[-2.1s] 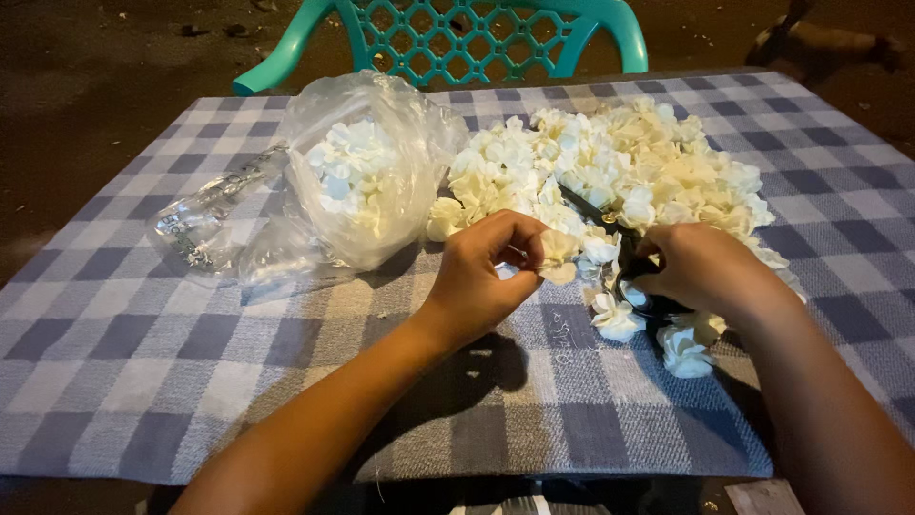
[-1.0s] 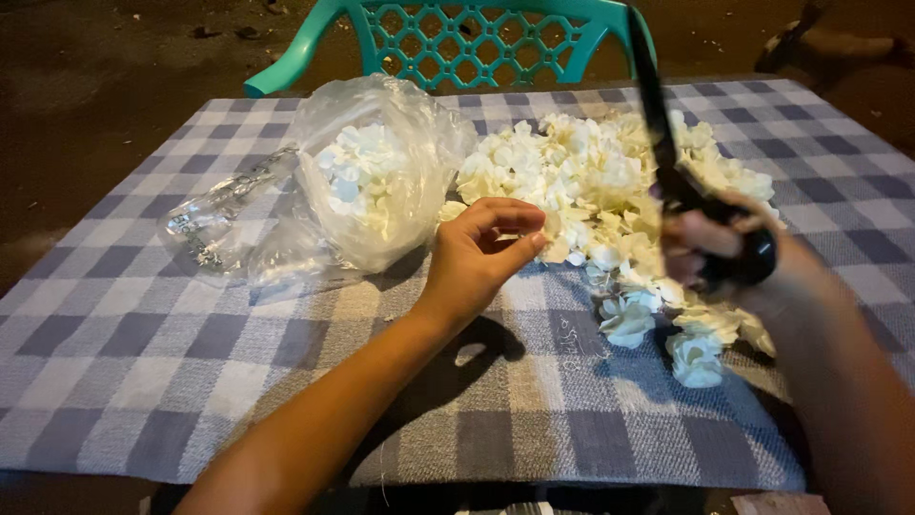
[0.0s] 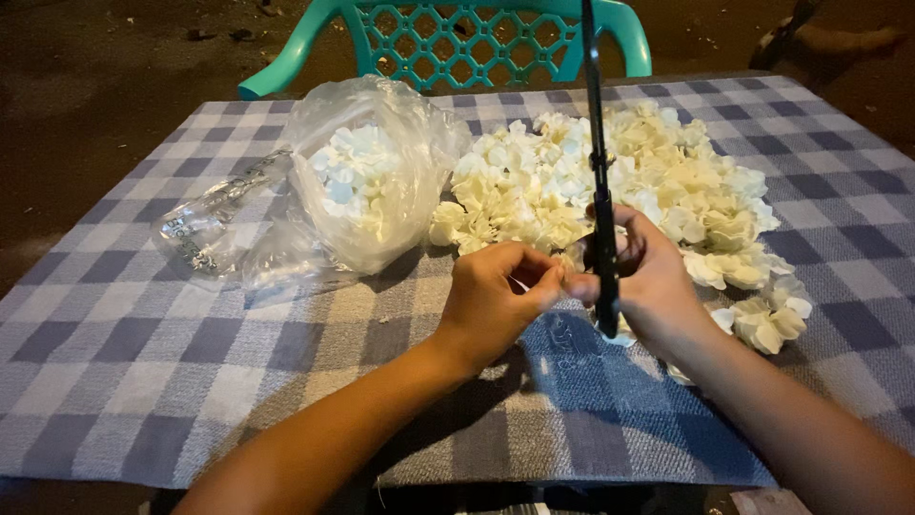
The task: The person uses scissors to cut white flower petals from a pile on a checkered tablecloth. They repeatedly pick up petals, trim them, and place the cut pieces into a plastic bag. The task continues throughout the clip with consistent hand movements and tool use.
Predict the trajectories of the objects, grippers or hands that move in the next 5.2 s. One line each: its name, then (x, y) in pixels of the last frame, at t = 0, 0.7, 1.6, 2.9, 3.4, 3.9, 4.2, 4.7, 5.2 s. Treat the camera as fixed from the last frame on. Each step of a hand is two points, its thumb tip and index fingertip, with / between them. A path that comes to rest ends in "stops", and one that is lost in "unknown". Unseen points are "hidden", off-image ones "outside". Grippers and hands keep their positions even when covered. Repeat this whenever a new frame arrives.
black scissors: (602, 200) (609, 200) (611, 205) (674, 275) (665, 268) (650, 273) stops
small white fabric flower: (568, 272) (572, 271) (567, 264) (505, 275) (484, 255) stops
left hand: (559, 276)/(554, 272) (553, 260)/(559, 266) (548, 254)/(547, 250) (493, 281)/(513, 261) (477, 265)/(494, 243) (476, 257)/(490, 234) (474, 257)/(490, 233) (479, 259)/(492, 231) (487, 254)/(495, 227)
right hand: (572, 284)/(589, 217) (588, 271)/(582, 225) (585, 270)/(592, 230) (746, 304)/(669, 272) (714, 307)/(670, 267) (703, 303)/(668, 289) (719, 317)/(667, 289) (709, 315)/(672, 280) (687, 304)/(678, 273)

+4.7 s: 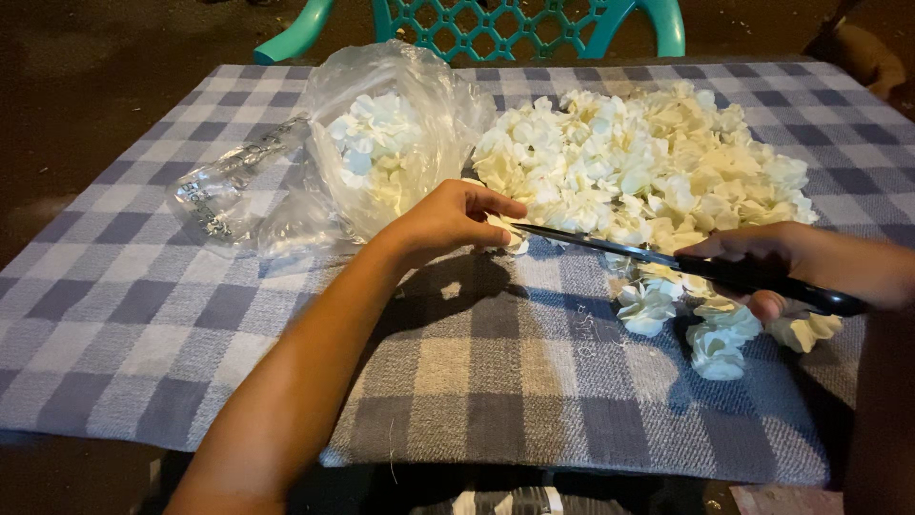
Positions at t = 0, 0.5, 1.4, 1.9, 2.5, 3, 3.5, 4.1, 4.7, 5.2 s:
black scissors: (686, 263) (684, 259) (689, 204) (683, 217) (695, 218) (705, 237) stops
small white fabric flower: (509, 233) (510, 233) (546, 234) (547, 236) (570, 239) (599, 257) (606, 257) (614, 246) (613, 259) (616, 243)
left hand: (506, 241)/(520, 212) (514, 236)/(524, 208) (548, 245)/(564, 210) (547, 212)/(561, 207) (567, 260)/(582, 210) (592, 291)/(602, 230) (590, 283)/(601, 217) (597, 264)/(593, 226) (594, 253)/(594, 252) (583, 230)/(589, 225)
right hand: (743, 311)/(705, 273) (721, 298)/(711, 266) (710, 260)/(705, 203) (703, 273)/(697, 218) (702, 270)/(715, 208) (648, 266)/(650, 257) (625, 254)/(622, 265) (637, 239)/(633, 261) (632, 248)/(627, 262) (637, 236)/(633, 253)

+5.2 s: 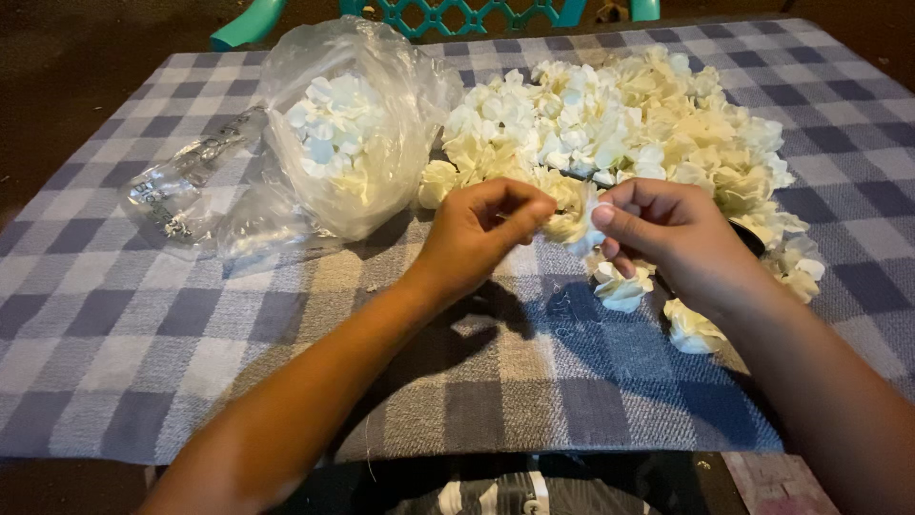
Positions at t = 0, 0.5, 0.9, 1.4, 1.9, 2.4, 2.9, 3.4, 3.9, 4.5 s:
small white fabric flower: (580, 223) (591, 231) (611, 193) (569, 229) (562, 237) (568, 232) (549, 222) (559, 229) (522, 200) (551, 251)
white petal layer: hidden hidden hidden (583, 257) (573, 280) stops
left hand: (544, 212)/(552, 206) (565, 258)/(551, 255) (563, 261)/(536, 251) (542, 217)/(548, 216) (547, 230)/(550, 229) (544, 220)/(553, 216) (537, 208)/(542, 213) (543, 214)/(543, 217) (517, 187)/(509, 207) (543, 226)/(537, 251)
right hand: (601, 215)/(599, 232) (610, 205)/(605, 219) (639, 180)/(624, 186) (594, 232)/(587, 227) (579, 243)/(577, 243) (599, 227)/(595, 224) (586, 277)/(575, 229) (587, 240)/(587, 244) (578, 285)/(548, 273) (564, 278)/(577, 273)

